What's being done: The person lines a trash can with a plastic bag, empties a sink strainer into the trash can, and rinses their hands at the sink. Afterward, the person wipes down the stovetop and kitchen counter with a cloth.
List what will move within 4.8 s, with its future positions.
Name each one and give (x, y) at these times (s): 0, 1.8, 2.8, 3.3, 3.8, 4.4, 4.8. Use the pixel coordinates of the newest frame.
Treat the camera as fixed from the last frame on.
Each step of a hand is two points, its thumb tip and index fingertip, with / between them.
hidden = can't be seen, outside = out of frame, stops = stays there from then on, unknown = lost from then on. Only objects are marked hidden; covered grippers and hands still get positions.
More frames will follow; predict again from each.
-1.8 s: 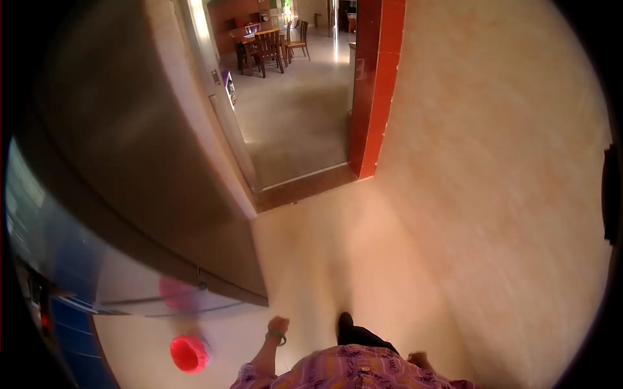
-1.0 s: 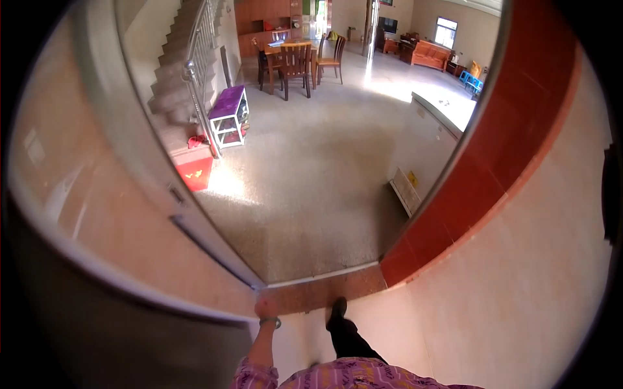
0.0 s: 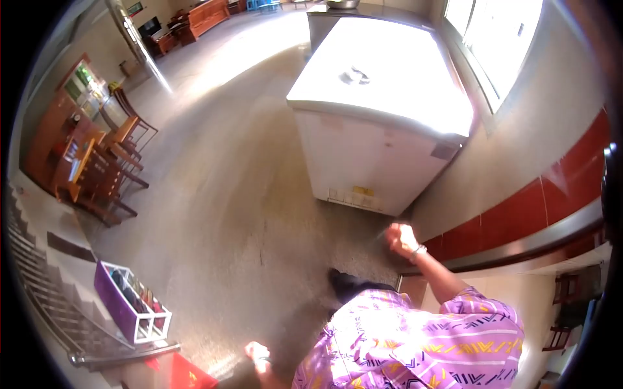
left hand: (263, 356)/(262, 357) (197, 117)/(198, 116) (212, 60)/(212, 61) (225, 39)/(225, 38) (237, 30)/(237, 31) (247, 15)/(247, 16) (253, 12)/(253, 12)
right hand: (389, 233)/(389, 236) (286, 62)/(288, 63) (253, 37)/(253, 39) (266, 38)/(267, 38) (271, 20)/(270, 21) (276, 14)/(276, 15) (281, 10)/(281, 11)

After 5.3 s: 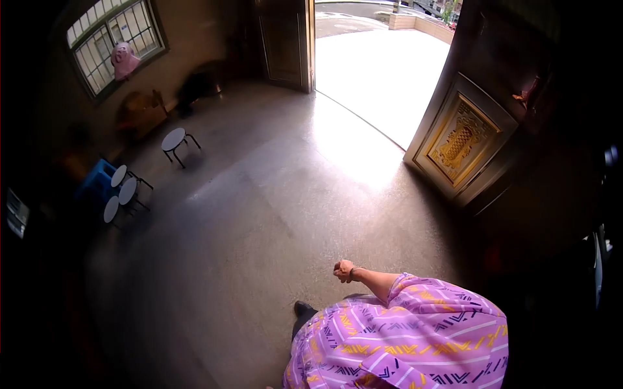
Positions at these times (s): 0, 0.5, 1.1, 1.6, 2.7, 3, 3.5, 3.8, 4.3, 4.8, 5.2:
left hand: (263, 376)/(266, 380) (183, 278)/(179, 280) (166, 233)/(164, 235) (160, 141)/(159, 142) (135, 139)/(133, 140) (134, 135)/(133, 136) (129, 133)/(128, 134) (122, 133)/(121, 134) (119, 127)/(118, 127) (118, 120)/(118, 121) (118, 121)/(114, 124)
right hand: (335, 273)/(334, 275) (316, 243)/(318, 243) (203, 162)/(205, 165) (213, 173)/(214, 175) (161, 148)/(163, 149) (161, 132)/(161, 134) (163, 138)/(166, 137) (157, 133)/(159, 134) (151, 120)/(151, 121) (153, 100)/(154, 101) (150, 99)/(151, 101)

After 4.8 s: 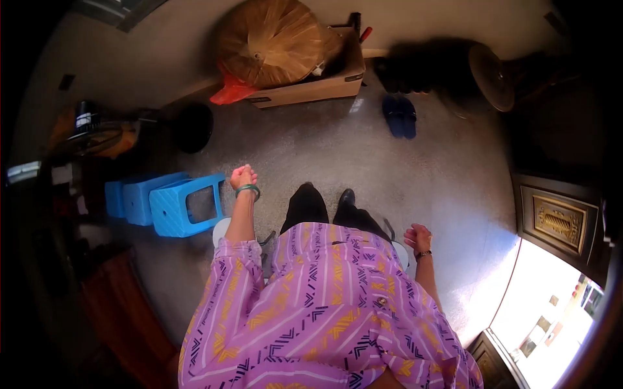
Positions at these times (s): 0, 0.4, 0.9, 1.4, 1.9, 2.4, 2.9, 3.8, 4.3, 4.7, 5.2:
conical straw hat: (270, 42) (270, 42) (270, 42) (266, 41) (301, 48) (294, 44) (280, 33) (280, 33) (280, 33) hidden hidden
orange plastic bag: hidden hidden hidden hidden (245, 66) (205, 37) (201, 38) (201, 193) (242, 301) (245, 327) (291, 355)
left hand: (248, 164)/(247, 166) (232, 102)/(214, 102) (232, 98)/(230, 100) (223, 116)/(223, 119) (242, 75)/(234, 76) (194, 48)/(195, 44) (194, 53)/(189, 59) (205, 242)/(200, 238) (255, 321)/(250, 325) (263, 339)/(266, 347) (316, 364)/(319, 364)
right hand: (414, 227)/(411, 227) (406, 214)/(404, 216) (296, 27)/(304, 18) (268, 4)/(276, 1) (319, 14)/(322, 11) (313, 9)/(316, 6) (210, 31)/(217, 33) (179, 144)/(176, 149) (213, 279)/(210, 281) (228, 320)/(225, 313) (255, 356)/(256, 356)

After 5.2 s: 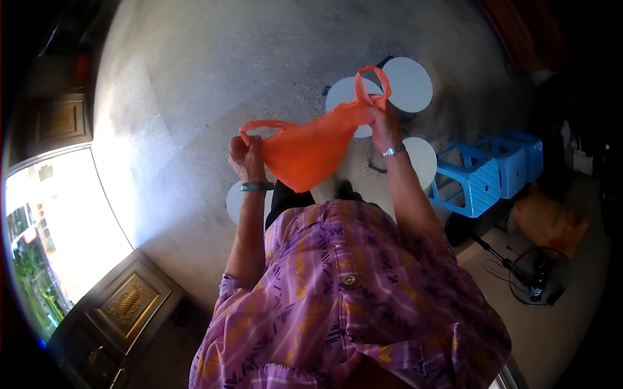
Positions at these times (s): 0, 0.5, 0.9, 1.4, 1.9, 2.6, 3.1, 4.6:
orange plastic bag: (310, 148) (223, 71) (194, 23) outside outside outside outside hidden
left hand: (255, 138)/(251, 140) (187, 80)/(186, 80) (155, 42)/(168, 44) (122, 34)/(130, 25) (119, 21)/(128, 10) outside outside unknown
right hand: (368, 104)/(365, 99) (274, 25)/(267, 25) outside outside outside outside outside unknown

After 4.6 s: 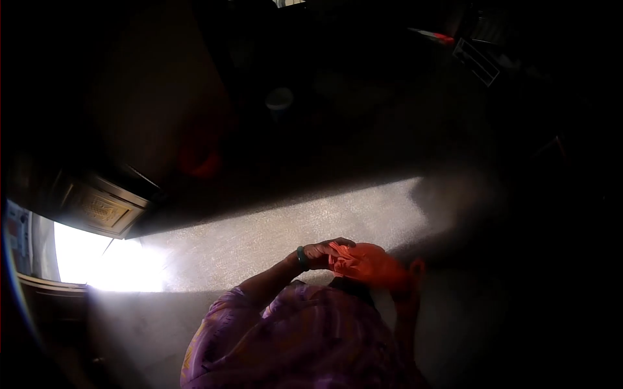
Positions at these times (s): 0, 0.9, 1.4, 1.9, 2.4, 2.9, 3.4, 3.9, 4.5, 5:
orange plastic bag: (370, 265) (434, 112) (429, 62) (431, 37) (431, 22) (422, 10) (419, 3) outside outside outside
left hand: (342, 253)/(356, 244) (413, 108)/(409, 110) (405, 52)/(405, 55) (430, 34)/(427, 27) (427, 17)/(425, 16) (416, 7)/(415, 7) outside outside outside outside
right hand: (418, 273)/(414, 261) (454, 109)/(447, 107) (446, 60)/(440, 61) (439, 41)/(434, 40) (435, 22)/(431, 22) (431, 11)/(429, 11) (428, 5)/(426, 7) outside outside outside

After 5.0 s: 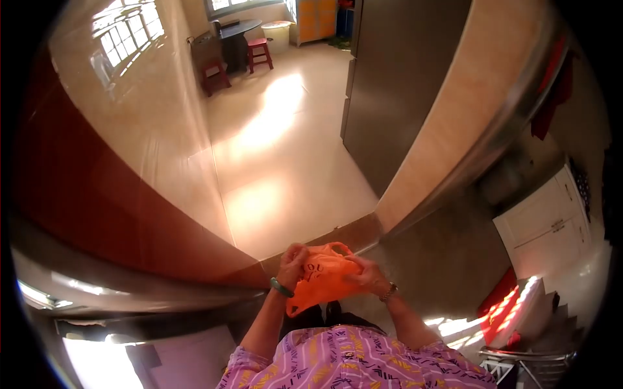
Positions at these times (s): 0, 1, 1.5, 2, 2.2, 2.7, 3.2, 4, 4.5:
orange plastic bag: (324, 275) (296, 92) (293, 59) (322, 38) (330, 36) (343, 32) (386, 30) (426, 45) (445, 52)
left hand: (305, 249)/(307, 252) (282, 100)/(284, 104) (290, 62)/(292, 63) (320, 37)/(322, 36) (328, 34)/(329, 34) (344, 29)/(346, 30) (384, 28)/(387, 29) (426, 42)/(429, 45) (446, 49)/(448, 52)
right hand: (349, 269)/(347, 262) (312, 77)/(309, 78) (287, 57)/(288, 59) (348, 49)/(348, 49) (358, 47)/(358, 47) (372, 62)/(370, 64) (385, 61)/(383, 63) (456, 38)/(454, 40) (481, 49)/(481, 50)

